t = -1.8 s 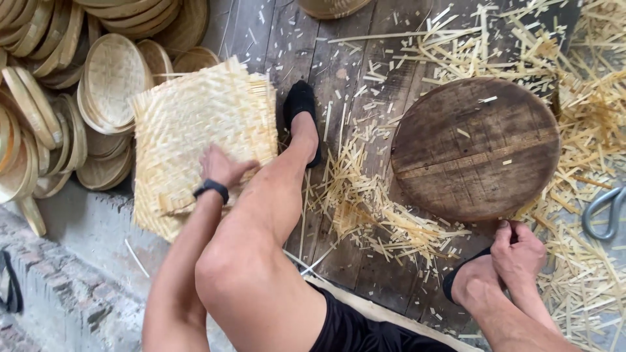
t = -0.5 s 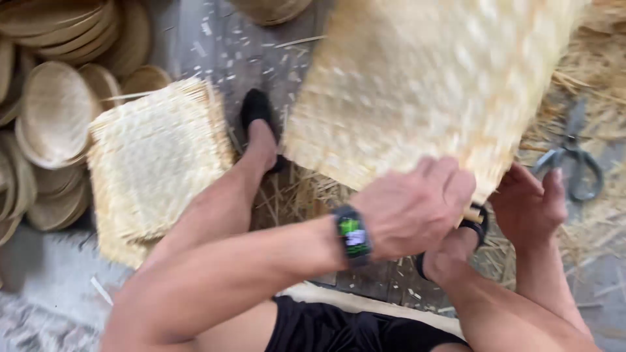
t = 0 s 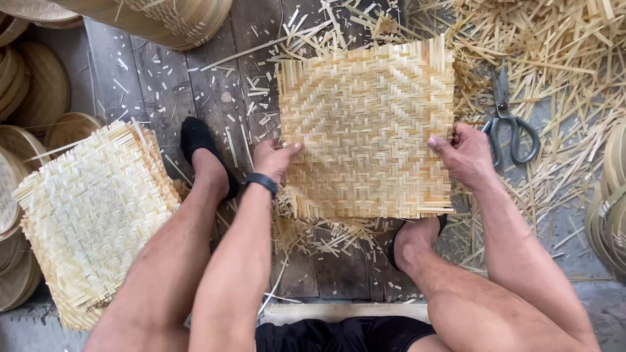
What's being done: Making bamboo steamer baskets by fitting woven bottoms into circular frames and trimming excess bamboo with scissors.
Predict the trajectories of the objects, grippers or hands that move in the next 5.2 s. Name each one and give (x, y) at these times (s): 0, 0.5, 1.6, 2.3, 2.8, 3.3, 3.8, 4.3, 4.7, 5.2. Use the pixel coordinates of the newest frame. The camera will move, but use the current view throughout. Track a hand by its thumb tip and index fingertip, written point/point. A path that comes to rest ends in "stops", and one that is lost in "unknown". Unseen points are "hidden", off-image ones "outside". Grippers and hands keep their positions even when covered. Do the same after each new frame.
woven bamboo mat: (366, 130) (362, 126) (355, 123) (357, 134) stops
bamboo hoop: hidden hidden hidden outside outside (392, 105) (369, 118) (355, 133) (352, 135) (356, 138)
left hand: (298, 143)/(274, 141) (299, 142)/(290, 145) (291, 143)/(278, 137) (271, 133)/(232, 125) (332, 122)/(319, 101) (259, 114)/(283, 108) (249, 125)/(238, 102) (264, 123)/(278, 122) (290, 147)/(283, 135) (292, 154)/(289, 144)
right hand: (427, 143)/(430, 138) (366, 171)/(368, 136) (548, 154)/(593, 137) outside outside (597, 123)/(597, 76) (571, 71)/(504, 83) (455, 112)/(459, 102) (429, 126)/(431, 107) (429, 117)/(436, 111)

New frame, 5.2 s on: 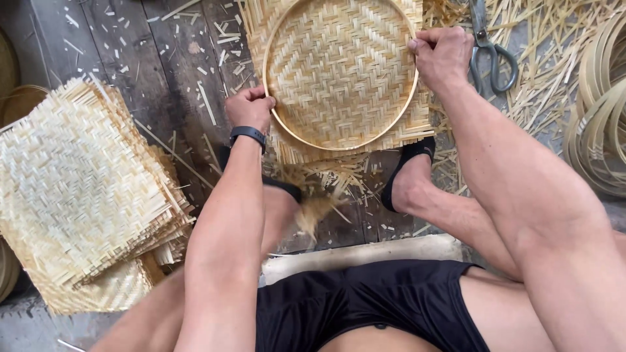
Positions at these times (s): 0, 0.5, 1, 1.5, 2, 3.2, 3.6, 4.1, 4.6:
woven bamboo mat: (339, 70) (339, 70) (339, 70) (354, 40) (353, 62) (337, 29) (337, 29) (357, 73) (350, 82)
round wooden mold: hidden hidden hidden hidden hidden hidden hidden (357, 41) (349, 88)
bamboo hoop: (340, 70) (343, 71) (345, 65) (354, 42) (354, 59) (338, 31) (338, 31) (358, 60) (349, 87)
left hand: (271, 99)/(266, 89) (277, 99)/(270, 93) (277, 94)/(271, 91) outside outside/(331, 4) (229, 12)/(242, 32) (242, 47)/(254, 64) (217, 39)/(248, 29) (310, 49)/(272, 50)
right hand: (414, 41)/(421, 35) (416, 43)/(421, 37) (415, 46)/(423, 35) (327, 131)/(324, 87) outside outside (428, 27)/(421, 46) (492, 0)/(434, 17) (447, 78)/(448, 73)

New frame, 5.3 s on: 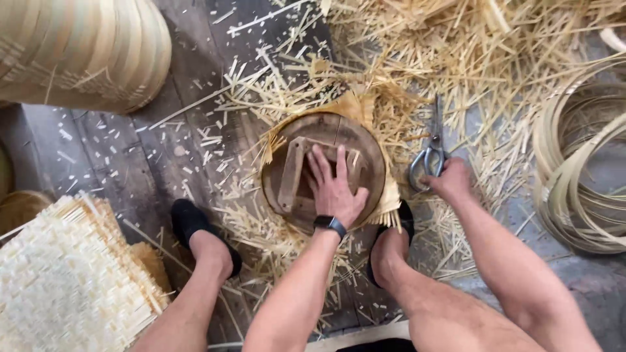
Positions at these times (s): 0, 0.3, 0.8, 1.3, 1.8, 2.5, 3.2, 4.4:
woven bamboo mat: (328, 166) (325, 168) (324, 170) (323, 172) (323, 178) (319, 179) (316, 179) (314, 177)
metal scissors: (433, 149) (436, 183) (404, 162) (407, 155) (394, 147) (389, 136) (391, 144) (377, 140)
left hand: (362, 189)/(334, 145) (361, 183)/(342, 148) (359, 189)/(341, 149) (351, 206)/(351, 161) (339, 215)/(355, 176) (355, 196)/(318, 164) (333, 225)/(331, 175) (351, 192)/(325, 150)
right hand: (422, 182)/(439, 175) (425, 203)/(436, 195) (408, 169)/(428, 166) (411, 156)/(425, 155) (406, 149)/(417, 141) (403, 146)/(404, 134) (407, 147)/(417, 146) (398, 148)/(396, 133)

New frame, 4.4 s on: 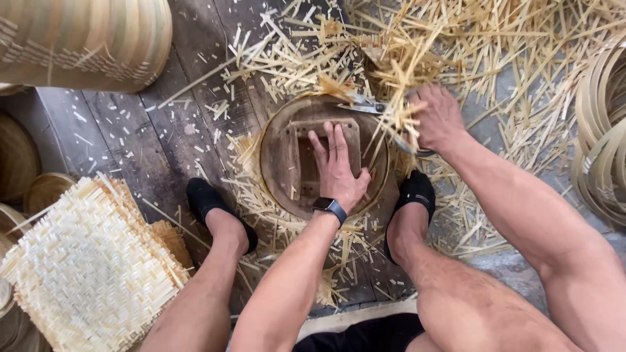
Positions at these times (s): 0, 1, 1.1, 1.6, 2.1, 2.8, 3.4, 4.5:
woven bamboo mat: (323, 156) (316, 155) (317, 150) (317, 144) (320, 145) hidden hidden hidden
round wooden mold: (325, 158) (318, 158) (318, 153) (318, 146) (320, 148) (320, 160) (321, 160) (328, 159)
bamboo hoop: (325, 157) (318, 158) (318, 153) (318, 146) (320, 148) (320, 160) (321, 160) (328, 159)
metal scissors: (389, 112) (408, 121) (416, 116) (402, 101) (408, 105) (373, 102) (381, 99) (403, 115)
left hand: (363, 170)/(333, 126) (337, 195)/(353, 153) (347, 189)/(346, 146) (366, 168)/(331, 132) (356, 194)/(341, 141) (330, 218)/(344, 164) (318, 221)/(336, 176) (372, 159)/(316, 141)
right hand: (415, 119)/(412, 103) (409, 121)/(422, 100) (419, 124)/(439, 119) (418, 106)/(432, 105) (419, 110)/(438, 103) (388, 115)/(408, 90) (400, 108)/(412, 99) (416, 129)/(430, 124)

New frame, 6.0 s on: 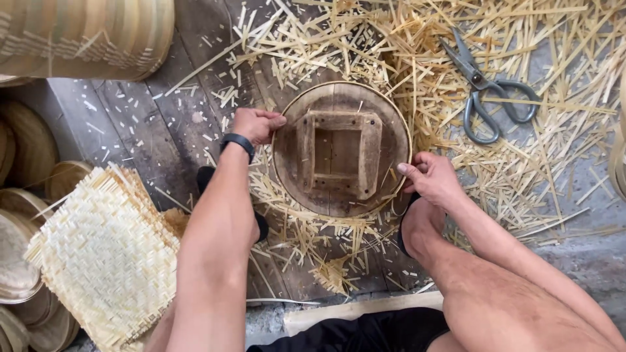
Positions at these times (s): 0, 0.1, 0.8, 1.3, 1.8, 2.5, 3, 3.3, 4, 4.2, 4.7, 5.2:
woven bamboo mat: hidden hidden hidden hidden (381, 107) (314, 121) (355, 122) (342, 98) hidden hidden hidden hidden
round wooden mold: (341, 150) (343, 151) (341, 123) (347, 129) (399, 123) (348, 130) stops
bamboo hoop: (341, 150) (343, 151) (340, 124) (346, 130) (384, 118) (314, 121) (355, 122) (342, 98) outside outside outside hidden
left hand: (284, 121)/(279, 120) (282, 125)/(277, 128) (317, 191)/(312, 191) (303, 178)/(299, 178) (355, 186)/(320, 144) (222, 158)/(238, 144) (294, 198)/(322, 181) (269, 195)/(289, 175) (168, 183)/(154, 147) (180, 197)/(159, 163) (181, 215)/(134, 188) (178, 206)/(89, 197)
right hand: (400, 168)/(406, 173) (401, 168)/(406, 172) (402, 158)/(406, 150) (475, 116)/(461, 116) (420, 115)/(393, 104) (410, 156)/(383, 162) (418, 174)/(416, 171) (422, 172)/(420, 169) (424, 175)/(419, 170) (421, 173)/(418, 169) (421, 172)/(418, 167) (425, 171)/(422, 166)

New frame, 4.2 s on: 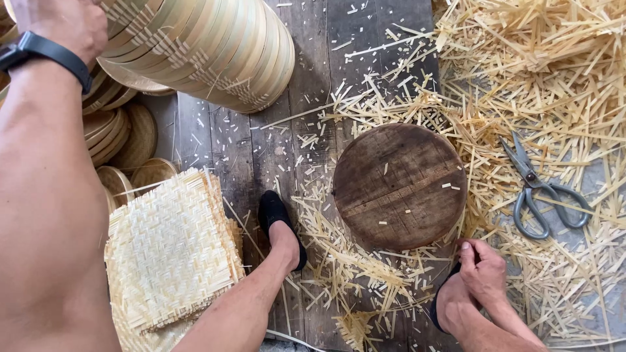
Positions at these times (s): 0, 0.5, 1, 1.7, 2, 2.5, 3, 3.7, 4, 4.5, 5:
woven bamboo mat: (166, 250) (166, 250) (166, 250) (166, 250) (173, 252) (139, 243) (311, 229) (401, 190) (405, 190) (434, 191) (398, 183)
left hand: (248, 205)/(243, 174) (245, 220)/(219, 187) (254, 208)/(195, 182) (231, 250)/(181, 242) (218, 249)/(198, 254) (127, 252)/(113, 249) (284, 284)/(284, 272) (337, 200)/(331, 198) (343, 200)/(336, 199) (395, 248)/(390, 245) (334, 198)/(328, 190)
right hand: (465, 245)/(462, 240) (464, 244)/(461, 239) (469, 243)/(466, 239) (473, 243)/(470, 240) (478, 245)/(473, 243) (476, 241)/(470, 239) (493, 232)/(481, 227) (465, 205)/(480, 196) (403, 233)/(406, 200) (399, 232)/(394, 200) (433, 222)/(439, 194)

